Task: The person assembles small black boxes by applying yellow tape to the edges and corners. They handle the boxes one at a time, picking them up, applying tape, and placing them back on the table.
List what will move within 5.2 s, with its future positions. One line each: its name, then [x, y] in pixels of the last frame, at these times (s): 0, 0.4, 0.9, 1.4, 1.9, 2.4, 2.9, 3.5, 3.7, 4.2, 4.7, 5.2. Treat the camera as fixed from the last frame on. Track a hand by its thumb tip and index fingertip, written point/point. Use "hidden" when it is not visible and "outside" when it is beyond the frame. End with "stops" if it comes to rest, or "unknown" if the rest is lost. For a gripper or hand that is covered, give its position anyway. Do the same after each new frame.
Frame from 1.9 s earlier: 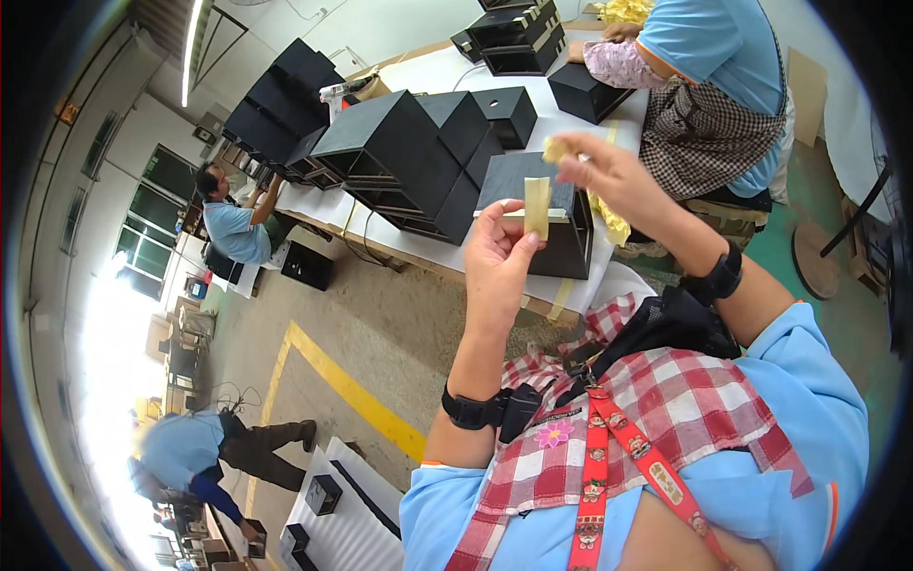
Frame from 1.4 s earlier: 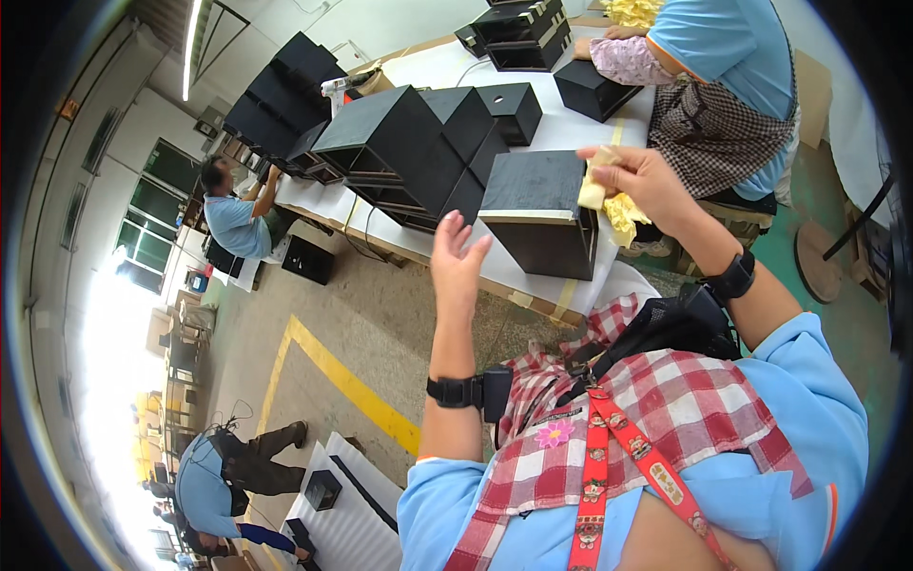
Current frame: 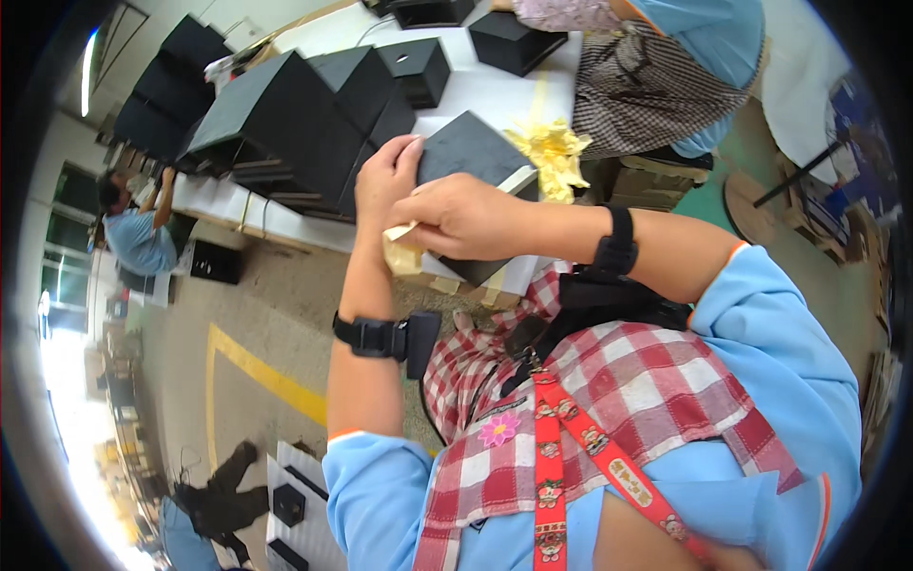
small wad of yellow masking tape: [404, 250] [404, 248] [410, 259] [419, 243] [422, 227] [437, 255] [528, 226] [441, 243] [503, 312] [429, 252] [475, 222] [504, 248]
left hand: [416, 142]/[415, 139] [420, 139]/[416, 134] [429, 136]/[424, 136] [444, 137]/[436, 133] [446, 140]/[433, 136] [442, 138]/[431, 137] [429, 140]/[425, 140] [467, 142]/[439, 136] [450, 139]/[428, 132] [426, 135]/[430, 133] [417, 136]/[417, 139] [408, 140]/[409, 148]
right hand: [402, 241]/[398, 230] [409, 243]/[404, 231] [410, 246]/[401, 238] [422, 233]/[411, 224] [412, 210]/[415, 213] [460, 261]/[444, 254] [541, 221]/[528, 219] [467, 256]/[454, 247] [523, 314]/[517, 312] [450, 248]/[435, 244] [485, 228]/[470, 222] [523, 256]/[511, 251]

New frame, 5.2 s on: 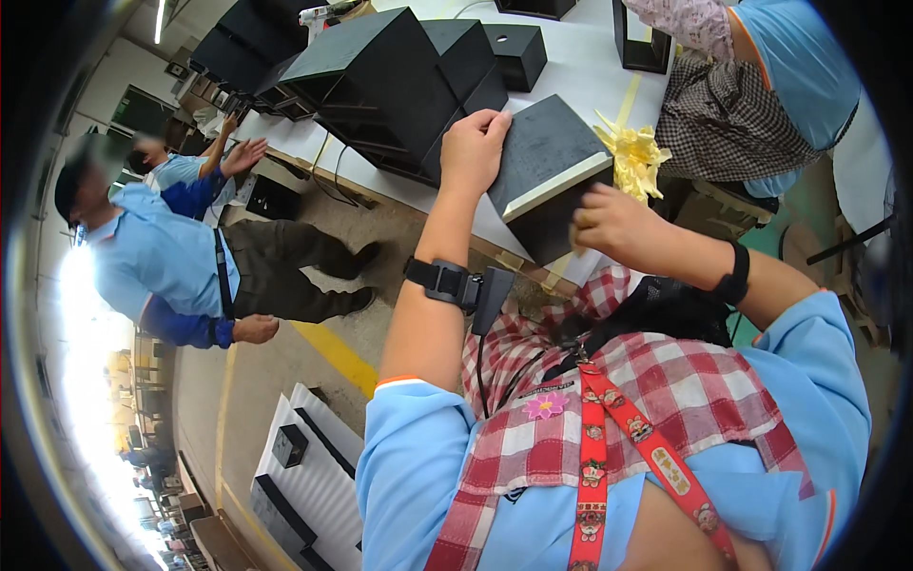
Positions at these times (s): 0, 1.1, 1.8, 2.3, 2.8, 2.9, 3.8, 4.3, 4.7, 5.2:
black wooden box with round hole: [551, 176] [551, 190] [551, 190] [551, 190] [551, 190] [551, 190] [549, 185] [521, 202] [494, 217] [506, 207]
small wad of yellow masking tape: [578, 237] [566, 193] [540, 190] [525, 158] [512, 194] [506, 211] [586, 227] [518, 200] [480, 128] [570, 148]
left hand: [507, 114]/[505, 122] [530, 179]/[525, 157] [499, 177]/[500, 147] [523, 177]/[499, 140] [475, 120]/[475, 109] [519, 118]/[514, 108] [523, 121]/[525, 116] [468, 138]/[475, 137] [503, 204]/[484, 188] [523, 187]/[510, 160]
right hand: [594, 249]/[584, 241] [587, 219]/[552, 128] [545, 221]/[529, 149] [535, 159]/[517, 140] [522, 198]/[517, 188] [530, 218]/[519, 210] [613, 236]/[594, 224] [538, 200]/[531, 193] [479, 132]/[488, 120] [554, 150]/[568, 151]

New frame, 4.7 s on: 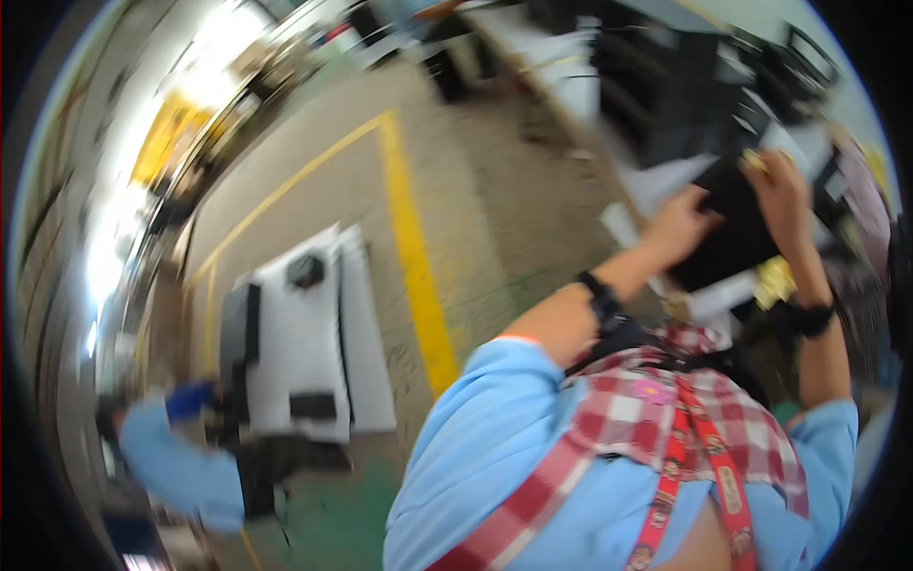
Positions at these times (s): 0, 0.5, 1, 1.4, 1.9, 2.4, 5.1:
black wooden box with round hole: [725, 221] [712, 224] [709, 228] [704, 228] [721, 225] [721, 225] [704, 223]
small wad of yellow masking tape: [752, 161] [760, 228] [758, 245] [862, 336] [797, 295] [760, 298] [742, 256]
left hand: [717, 220]/[707, 198] [722, 223]/[725, 197] [726, 243]/[731, 218] [724, 239]/[728, 214] [763, 285]/[759, 293] [754, 283]/[756, 282] [734, 227]/[740, 213]
right hand: [750, 163]/[759, 162] [751, 220]/[756, 229] [755, 247]/[762, 246] [859, 333]/[860, 329] [801, 287]/[797, 285] [756, 308]/[767, 281] [747, 260]/[748, 249]

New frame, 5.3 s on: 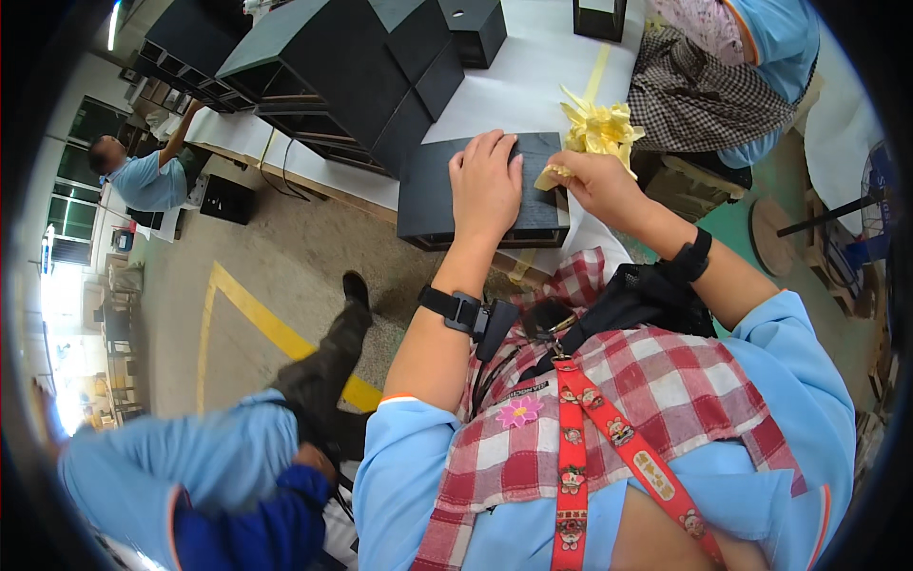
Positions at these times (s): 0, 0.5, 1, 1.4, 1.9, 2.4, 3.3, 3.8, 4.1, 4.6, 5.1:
black wooden box with round hole: [482, 191] [483, 192] [481, 191] [484, 195] [494, 190] [486, 197] [500, 212] [486, 247] [479, 253] [478, 254] [507, 119]
small wad of yellow masking tape: [551, 176] [553, 191] [592, 182] [588, 238] [647, 194] [616, 183] [647, 199] [605, 242] [632, 129] hidden hidden
left hand: [518, 160]/[513, 139] [518, 158]/[511, 137] [513, 156]/[507, 137] [518, 157]/[512, 138] [495, 169]/[501, 151] [376, 248]/[386, 244] [495, 286]/[501, 266] [452, 275]/[460, 263] [428, 278]/[464, 265] [450, 269]/[464, 268] [477, 124]/[499, 124]
right hand: [557, 176]/[556, 165] [568, 198]/[562, 193] [595, 188]/[587, 180] [603, 247]/[597, 247] [643, 210]/[623, 190] [606, 180]/[598, 182] [640, 196]/[630, 201] [600, 242]/[590, 247] [637, 144]/[634, 128] [592, 152]/[598, 138] [598, 177]/[585, 148]

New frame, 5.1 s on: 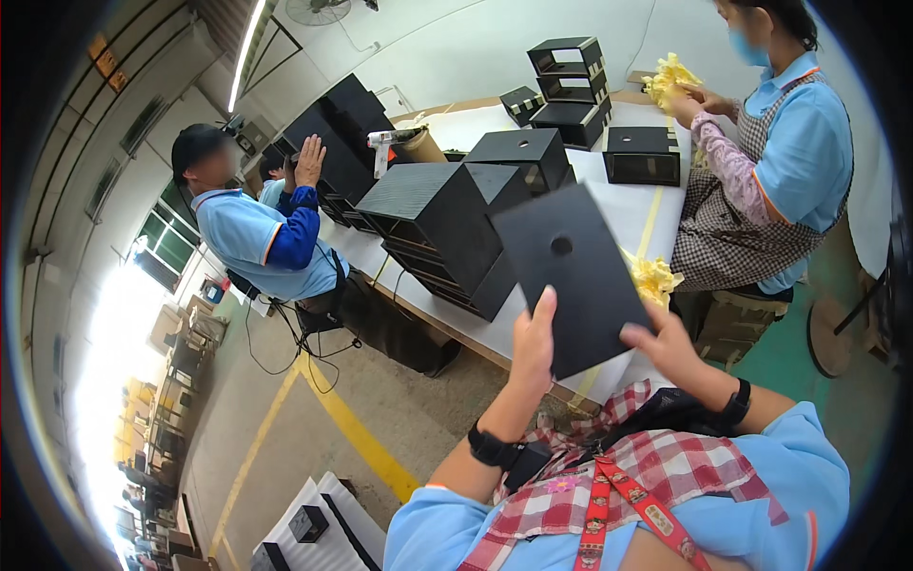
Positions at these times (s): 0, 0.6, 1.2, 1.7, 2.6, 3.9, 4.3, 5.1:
black wooden box with round hole: [573, 280] [493, 145] [486, 157] [471, 169] stops
black wooden box with round hole and tape tabs: [565, 56] [565, 56] [565, 56] [565, 56] [565, 56] [565, 56] [565, 56] [569, 90]
left hand: [548, 289]/[566, 286] [486, 398]/[493, 392] [485, 443]/[488, 438] [498, 500]/[498, 494] [502, 478]/[504, 471] [533, 313]/[524, 301] [544, 341]/[534, 322] [547, 346]/[537, 326]
right hand: [630, 324]/[625, 301] [517, 108]/[522, 121] [548, 100]/[541, 98] [567, 372]/[570, 361] [579, 367]/[581, 366] [625, 178]/[629, 177] [586, 126]/[588, 123] [596, 85]/[605, 83]

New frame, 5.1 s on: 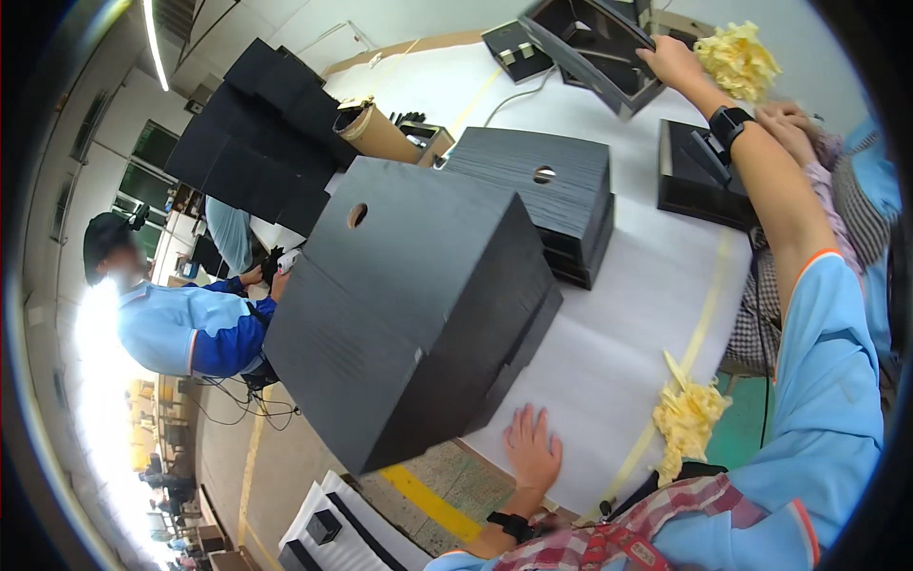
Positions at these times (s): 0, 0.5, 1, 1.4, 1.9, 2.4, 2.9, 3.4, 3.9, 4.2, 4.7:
black wooden box with round hole and tape tabs: [592, 50] [659, 411] [574, 442] [570, 490] [568, 461] [568, 456] [572, 445] [571, 441] [566, 441] stops
left hand: [555, 435]/[544, 411] [530, 454]/[527, 437] [498, 525]/[482, 508] [547, 493]/[528, 487] [532, 441]/[545, 430] [536, 439]/[531, 421] [575, 440]/[559, 417] [577, 435]/[561, 412] [573, 433]/[557, 412] stops
right hand: [641, 51]/[652, 48] [729, 392]/[731, 360] [601, 413]/[600, 385] [597, 348]/[595, 339] [616, 493]/[617, 484] [625, 476]/[623, 471] [623, 482]/[625, 472] [630, 474]/[622, 467] [633, 467]/[633, 461] [625, 470]/[628, 467] [623, 479]/[622, 476]

